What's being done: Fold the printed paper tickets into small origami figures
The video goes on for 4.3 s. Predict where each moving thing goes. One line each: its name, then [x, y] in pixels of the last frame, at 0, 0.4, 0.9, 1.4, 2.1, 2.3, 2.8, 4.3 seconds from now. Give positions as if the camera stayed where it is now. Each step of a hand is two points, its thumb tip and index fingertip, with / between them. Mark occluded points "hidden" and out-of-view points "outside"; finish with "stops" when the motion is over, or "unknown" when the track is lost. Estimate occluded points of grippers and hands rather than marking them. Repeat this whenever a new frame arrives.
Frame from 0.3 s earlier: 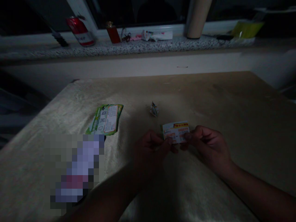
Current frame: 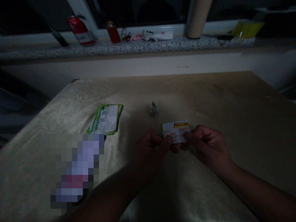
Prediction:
white and yellow printed paper ticket: [177, 133] [174, 134] [172, 134] [172, 132] [175, 131] [178, 134] [176, 142] [179, 143]
left hand: [171, 137]/[162, 145] [177, 143]/[160, 137] [175, 141]/[155, 132] [175, 138]/[159, 131] [177, 145]/[166, 123] [177, 143]/[178, 143] [174, 144]/[173, 146] [173, 141]/[170, 136]
right hand: [187, 134]/[194, 145] [184, 138]/[191, 146] [181, 143]/[181, 151] [182, 138]/[183, 148] [184, 134]/[186, 144] [184, 135]/[187, 146] [184, 146]/[184, 143] [189, 136]/[191, 137]

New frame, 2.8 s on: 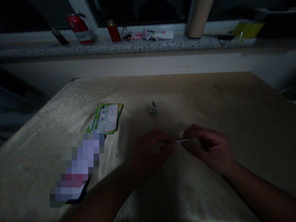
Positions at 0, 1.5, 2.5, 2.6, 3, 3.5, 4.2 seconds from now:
white and yellow printed paper ticket: [177, 141] [179, 142] [177, 142] [177, 143] [177, 145] [175, 148] [175, 148]
left hand: [174, 143]/[174, 145] [173, 140]/[171, 136] [175, 140]/[172, 140] [175, 141]/[172, 141] [174, 144]/[173, 143] [170, 143]/[169, 142] [170, 148]/[172, 144]
right hand: [184, 145]/[184, 143] [189, 135]/[191, 137] [186, 136]/[187, 138] [184, 138]/[186, 139] [182, 143]/[183, 144] [178, 140]/[180, 144] [181, 137]/[182, 139]

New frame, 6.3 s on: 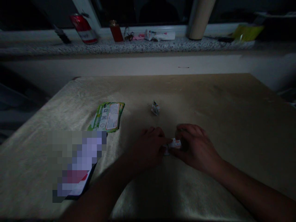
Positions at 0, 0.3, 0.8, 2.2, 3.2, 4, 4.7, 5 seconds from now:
white and yellow printed paper ticket: [173, 146] [173, 145] [173, 144] [173, 143] [176, 143] [178, 134] [176, 133] [175, 135]
left hand: [164, 148]/[173, 143] [163, 148]/[173, 142] [168, 140]/[166, 140] [170, 143]/[169, 143] [172, 140]/[172, 141] [169, 135]/[170, 133] [165, 133]/[163, 131] [168, 136]/[165, 134]
right hand: [174, 148]/[177, 140] [172, 152]/[176, 140] [174, 147]/[176, 138] [173, 143]/[175, 138] [178, 140]/[179, 139] [177, 143]/[177, 141] [177, 144]/[178, 144] [173, 148]/[175, 146]

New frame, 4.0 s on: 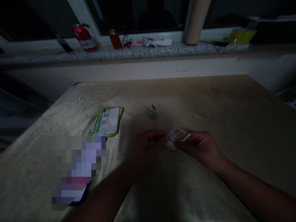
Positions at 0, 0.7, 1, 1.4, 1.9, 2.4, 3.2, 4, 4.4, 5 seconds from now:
white and yellow printed paper ticket: [176, 138] [175, 137] [173, 139] [174, 140] [177, 147] [171, 143] [174, 142] stops
left hand: [167, 138]/[169, 137] [163, 136]/[162, 135] [167, 139]/[164, 138] [170, 143]/[167, 138] [171, 145]/[173, 142] [168, 140]/[166, 131] [171, 154]/[177, 152] stops
right hand: [176, 146]/[176, 145] [175, 147]/[177, 148] [172, 151]/[174, 150] [173, 155]/[175, 153] [178, 144]/[174, 138] [177, 143]/[178, 146] [180, 139]/[178, 133] [180, 143]/[177, 134] [180, 130]/[180, 130] [178, 140]/[176, 133]

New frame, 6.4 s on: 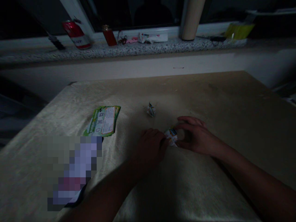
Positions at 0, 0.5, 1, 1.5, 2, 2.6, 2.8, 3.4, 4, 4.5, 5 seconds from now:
left hand: [168, 140]/[166, 143] [168, 140]/[164, 143] [166, 140]/[164, 142] [163, 141]/[163, 142] [158, 146]/[161, 146] [163, 141]/[162, 141] stops
right hand: [178, 143]/[174, 130] [176, 142]/[174, 131] [177, 144]/[174, 132] [173, 147]/[171, 142] [172, 149]/[168, 146] [171, 149]/[168, 143] [171, 150]/[168, 141] [172, 149]/[169, 137] [174, 148]/[169, 138] [174, 144]/[169, 137] [171, 148]/[168, 139]

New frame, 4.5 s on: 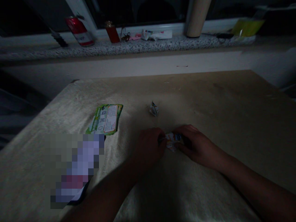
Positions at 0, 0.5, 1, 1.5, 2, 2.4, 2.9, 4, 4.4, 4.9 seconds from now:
left hand: [165, 140]/[164, 140] [165, 139]/[164, 140] [165, 138]/[164, 139] [167, 141]/[164, 139] [167, 142]/[166, 138] [155, 138]/[159, 138] [166, 144]/[168, 146] [176, 152]/[168, 142] [174, 152]/[169, 141] [172, 150]/[173, 147]
right hand: [177, 144]/[172, 137] [174, 148]/[171, 138] [174, 149]/[168, 141] [174, 149]/[166, 141] [175, 149]/[167, 141] [175, 149]/[167, 141] [176, 149]/[167, 140] [182, 147]/[169, 136] [182, 142]/[172, 132] [182, 140]/[175, 134]

